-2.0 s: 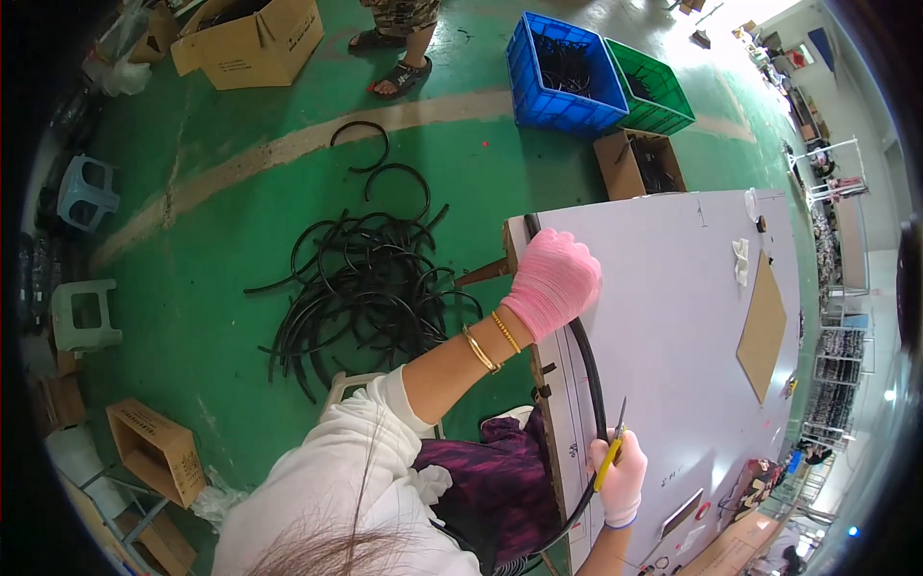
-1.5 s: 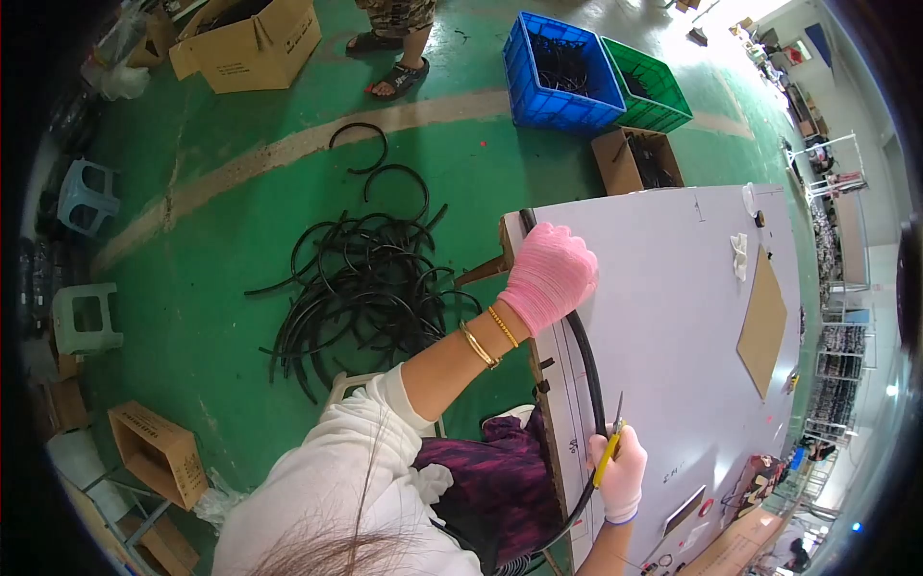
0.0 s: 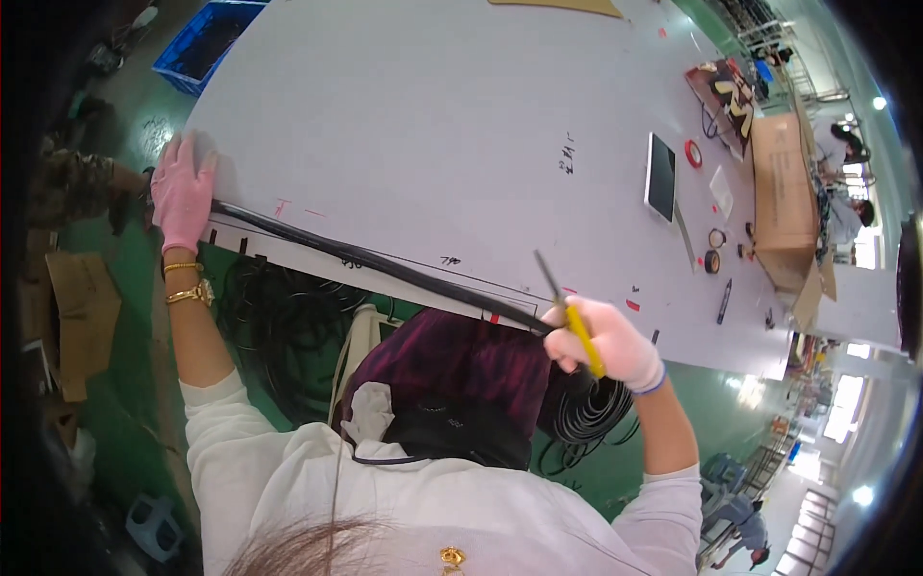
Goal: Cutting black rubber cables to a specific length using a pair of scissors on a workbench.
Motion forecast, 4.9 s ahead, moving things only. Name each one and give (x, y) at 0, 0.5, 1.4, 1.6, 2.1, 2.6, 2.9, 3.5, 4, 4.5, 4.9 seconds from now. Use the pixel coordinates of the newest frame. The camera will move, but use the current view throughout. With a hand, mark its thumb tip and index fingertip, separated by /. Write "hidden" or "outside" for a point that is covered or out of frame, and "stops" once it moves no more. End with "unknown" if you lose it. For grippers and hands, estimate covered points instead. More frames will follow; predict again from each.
yellow-handled scissors: (571, 315) (545, 288) (554, 286) (550, 289) (547, 289) (540, 282) (531, 279) (569, 304) (538, 431) stops
long black rubber cable: (378, 264) (384, 256) (388, 261) (387, 260) (383, 261) (439, 270) (396, 243) (415, 267) (441, 328) (578, 380) (582, 386)
right hand: (548, 338)/(545, 326) (541, 302)/(563, 295) (547, 302)/(560, 298) (542, 304)/(558, 297) (542, 306)/(562, 296) (543, 295)/(560, 289) (541, 295)/(556, 292) (565, 313)/(576, 308) (527, 452)/(507, 418) (528, 442)/(507, 431) (538, 436)/(510, 439)

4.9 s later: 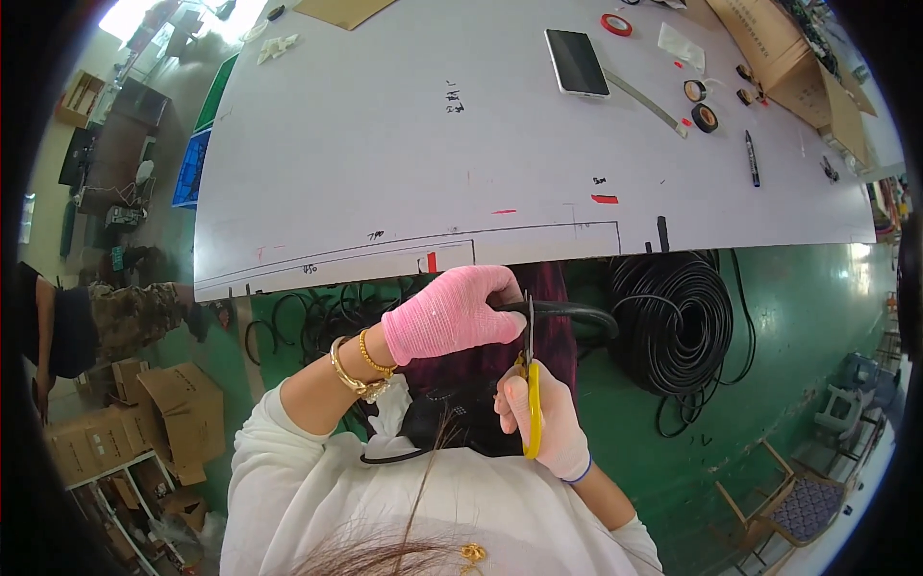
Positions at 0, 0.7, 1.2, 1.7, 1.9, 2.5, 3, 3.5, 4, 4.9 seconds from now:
yellow-handled scissors: (531, 377) (534, 378) (536, 394) (553, 405) (618, 363) (413, 389) (455, 286) (322, 306) (377, 263) (366, 239)
long black rubber cable: (555, 308) (567, 308) (589, 333) (597, 339) (580, 354) (302, 292) (200, 337) (193, 309) (265, 252) (283, 250)
left hand: (511, 322)/(503, 312) (513, 313)/(505, 292) (500, 342)/(567, 320) (511, 350)/(569, 337) (508, 367)/(568, 350) (404, 315)/(429, 316) (100, 339)/(149, 356) (159, 347)/(207, 340) (199, 256)/(212, 242) (247, 233)/(249, 258)
right hand: (508, 378)/(503, 392) (512, 375)/(506, 383) (513, 393)/(509, 405) (530, 412)/(540, 410) (581, 370)/(611, 352) (411, 380)/(395, 348) (410, 311)/(414, 285) (319, 337)/(315, 323) (373, 267)/(365, 257) (354, 251)/(359, 236)

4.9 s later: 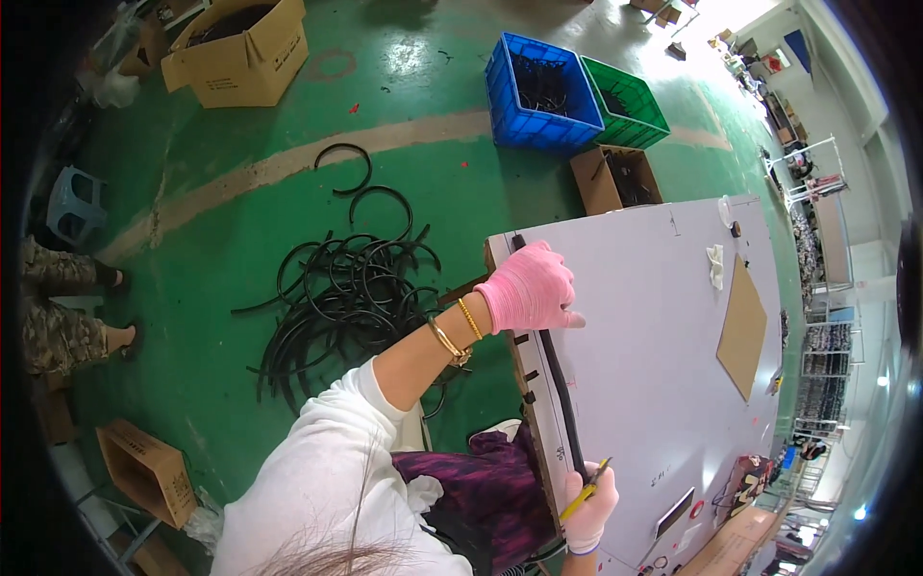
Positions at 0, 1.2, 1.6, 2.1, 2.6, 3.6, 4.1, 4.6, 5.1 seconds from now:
yellow-handled scissors: (587, 490) (610, 483) (604, 485) (582, 500) (593, 539) (579, 522) stops
long black rubber cable: (558, 377) (569, 381) (567, 384) (541, 406) (556, 454) (539, 440) (556, 452) (561, 467) (558, 477)
left hand: (575, 321)/(537, 308) (575, 310)/(544, 308) (566, 311)/(541, 303) (546, 277)/(574, 237) (534, 253)/(563, 223) unknown
right hand: (572, 473)/(581, 471) (591, 470)/(595, 470) (588, 472)/(592, 473) (565, 494)/(569, 488) (584, 537)/(583, 541) (577, 529)/(585, 533) stops

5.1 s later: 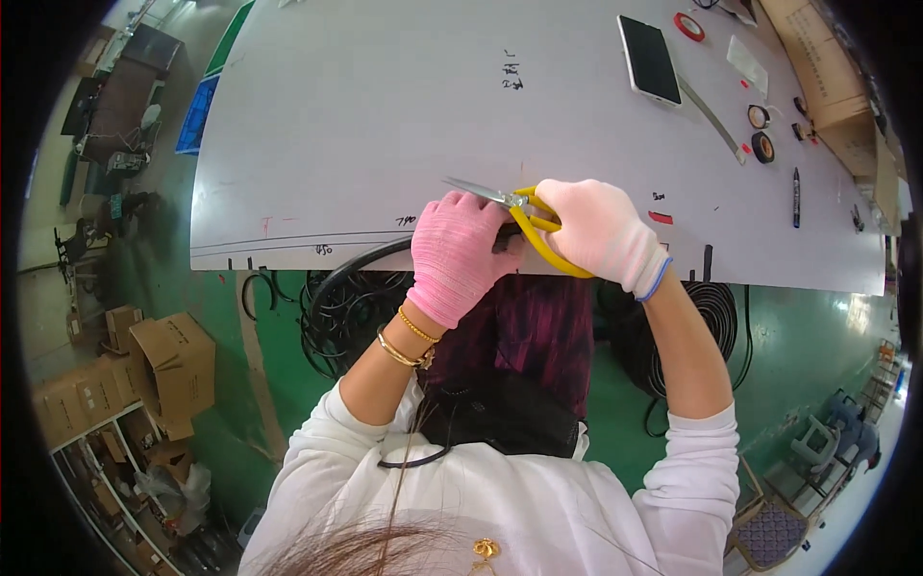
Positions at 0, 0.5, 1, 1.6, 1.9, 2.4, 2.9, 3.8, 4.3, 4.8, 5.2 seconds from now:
yellow-handled scissors: (525, 215) (668, 358) (547, 395) (546, 386) (547, 385) (547, 395) (642, 417) (419, 326) (430, 318) (451, 265) (437, 229)
long black rubber cable: (389, 248) (566, 296) (591, 313) (586, 317) (585, 316) (622, 332) (593, 348) (316, 363) (289, 251) (320, 212) (306, 223)
left hand: (513, 241)/(501, 220) (526, 298)/(522, 284) (531, 327)/(531, 319) (536, 331)/(530, 323) (537, 329)/(530, 315) (537, 357)/(599, 329) (501, 362)/(560, 344) (149, 395)/(162, 390) (204, 198)/(220, 184) (285, 190)/(255, 180) (263, 200)/(260, 227)
right hand: (538, 221)/(556, 212) (618, 331)/(647, 333) (499, 413)/(518, 381) (502, 397)/(520, 391) (509, 388)/(521, 391) (511, 401)/(523, 405) (591, 401)/(619, 383) (416, 340)/(441, 324) (421, 372)/(418, 329) (472, 274)/(449, 261) (438, 243)/(426, 224)

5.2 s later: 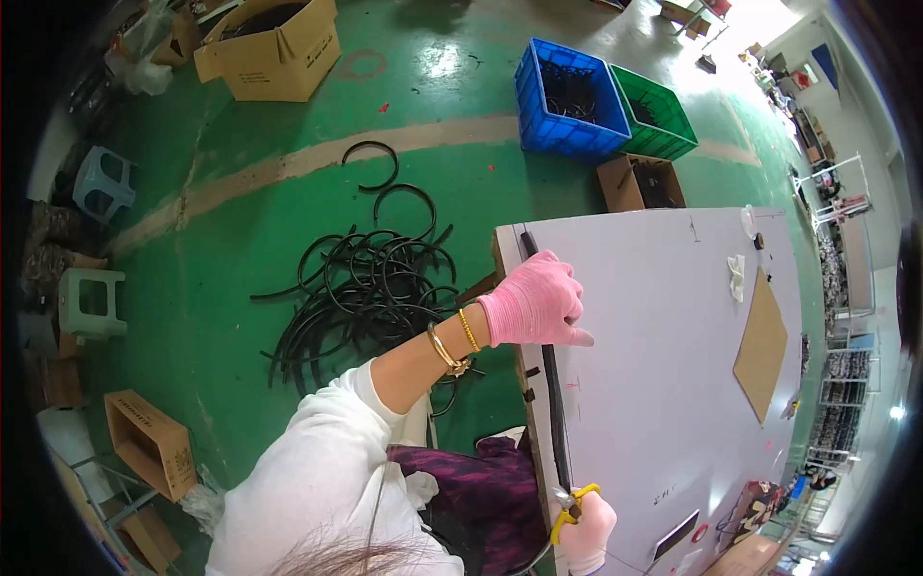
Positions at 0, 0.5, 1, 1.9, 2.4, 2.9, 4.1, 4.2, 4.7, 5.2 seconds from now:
yellow-handled scissors: (571, 507) (588, 505) (595, 503) (559, 541) (584, 564) (587, 559) (574, 537) (573, 537) (574, 533) (577, 527)
long black rubber cable: (554, 386) (559, 387) (565, 386) (536, 434) (554, 468) (566, 461) (544, 456) (532, 443) (542, 454) (547, 470)
left hand: (581, 342)/(545, 326) (572, 311)/(547, 318) (569, 306)/(550, 314) (539, 263)/(574, 226) (537, 246)/(566, 219) unknown
right hand: (557, 504)/(574, 501) (568, 499)/(577, 494) (574, 500)/(581, 493) (538, 546)/(540, 535) (573, 562)/(577, 564) (572, 557)/(580, 547) (563, 543)/(578, 548) (563, 543)/(577, 548) (566, 539)/(575, 547) (572, 536)/(575, 540)

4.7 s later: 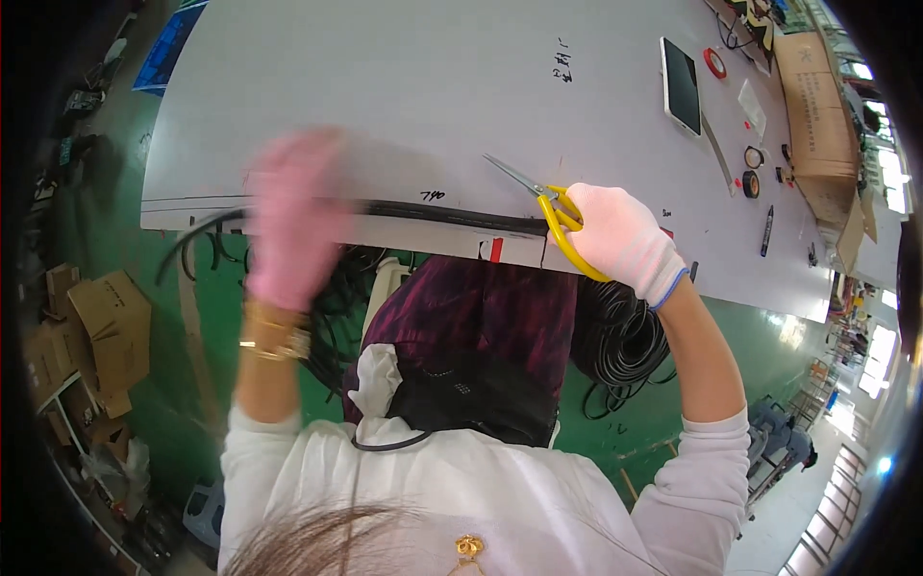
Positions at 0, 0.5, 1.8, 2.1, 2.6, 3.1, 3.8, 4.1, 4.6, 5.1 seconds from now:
yellow-handled scissors: (554, 210) (541, 204) (532, 368) (534, 368) (536, 375) (605, 409) (511, 342) (508, 296) (455, 247) (449, 255)
long black rubber cable: (387, 209) (387, 219) (576, 307) (576, 307) (615, 328) (592, 334) (423, 265) (261, 229) (275, 163) (272, 188)
left hand: (340, 193)/(340, 145) (526, 232)/(523, 213) (529, 317)/(523, 308) (529, 315)/(521, 306) (545, 346)/(591, 312) (526, 336)/(563, 319) (428, 329)/(471, 330) (154, 220)/(151, 211) (220, 153)/(195, 137) (211, 145)/(212, 175)
right hand: (552, 227)/(582, 219) (548, 218)/(569, 214) (487, 387)/(501, 362) (506, 385)/(502, 366) (509, 373)/(507, 378) (557, 403)/(582, 395) (478, 345)/(513, 350) (484, 292)/(512, 295) (448, 253)/(460, 243) (447, 254)/(443, 249)

